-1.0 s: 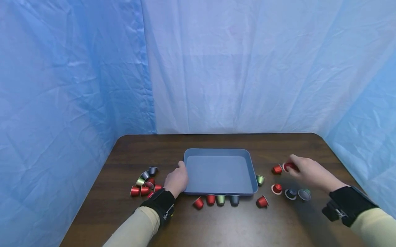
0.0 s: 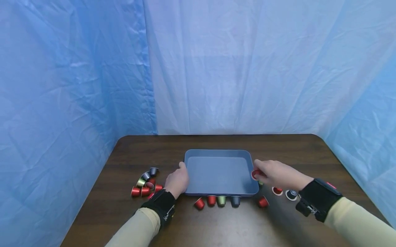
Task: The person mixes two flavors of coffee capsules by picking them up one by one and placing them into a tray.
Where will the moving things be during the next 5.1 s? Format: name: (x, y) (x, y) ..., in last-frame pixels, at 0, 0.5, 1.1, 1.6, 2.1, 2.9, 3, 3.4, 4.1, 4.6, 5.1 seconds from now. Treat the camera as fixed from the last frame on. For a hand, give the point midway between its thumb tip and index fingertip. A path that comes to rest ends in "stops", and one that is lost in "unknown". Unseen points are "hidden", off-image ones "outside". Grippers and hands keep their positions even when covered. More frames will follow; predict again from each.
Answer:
red coffee capsule: (256, 174) (251, 183) (250, 188) stops
right hand: (253, 177) (247, 185) (246, 191) (245, 193) (243, 192) (243, 192) (242, 192) (240, 187) (259, 174) (272, 180) (273, 190)

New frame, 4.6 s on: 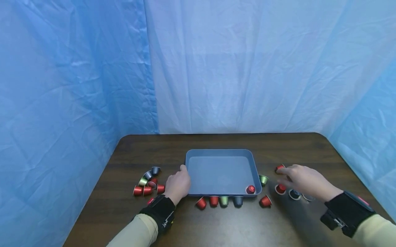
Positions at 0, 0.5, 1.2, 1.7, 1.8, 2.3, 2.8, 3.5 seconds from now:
red coffee capsule: (281, 189) (281, 189) (279, 189) (279, 189) (279, 188) (279, 183) (278, 172) (269, 169)
right hand: (275, 180) (276, 189) (274, 193) (274, 193) (275, 193) (275, 188) (274, 176) (267, 173)

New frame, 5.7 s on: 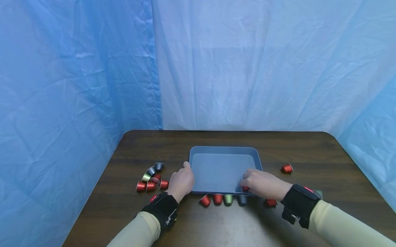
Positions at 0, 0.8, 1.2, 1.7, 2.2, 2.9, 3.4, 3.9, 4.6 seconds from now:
green coffee capsule: (269, 180) (269, 180) (269, 180) (269, 180) (269, 180) (272, 183) (273, 181) (273, 170) (259, 168)
left hand: (189, 172) (189, 172) (190, 172) (190, 172) (189, 173) (189, 172) (188, 179) (188, 182) (188, 183)
right hand: (241, 191) (242, 186) (251, 175) (262, 169) (266, 180) (267, 186) (269, 185) (268, 173) (255, 172)

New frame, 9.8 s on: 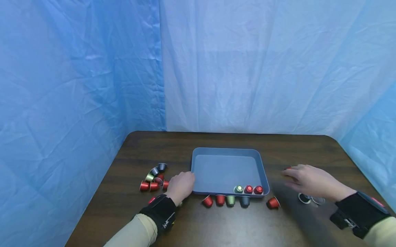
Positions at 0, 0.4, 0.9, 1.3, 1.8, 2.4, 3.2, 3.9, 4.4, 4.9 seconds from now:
dark blue coffee capsule: (304, 198) (304, 198) (304, 198) (304, 198) (301, 197) (301, 195) (294, 180) (288, 172) (277, 170) (264, 170)
right hand: (281, 182) (288, 186) (293, 192) (292, 196) (294, 198) (293, 197) (287, 183) (282, 175) (271, 174) (260, 174)

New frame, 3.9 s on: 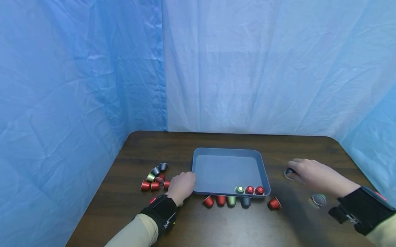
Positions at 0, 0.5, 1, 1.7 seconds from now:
dark blue coffee capsule: (290, 173) (278, 171) (265, 170) (249, 173)
right hand: (283, 176) (272, 175) (261, 174) (245, 178)

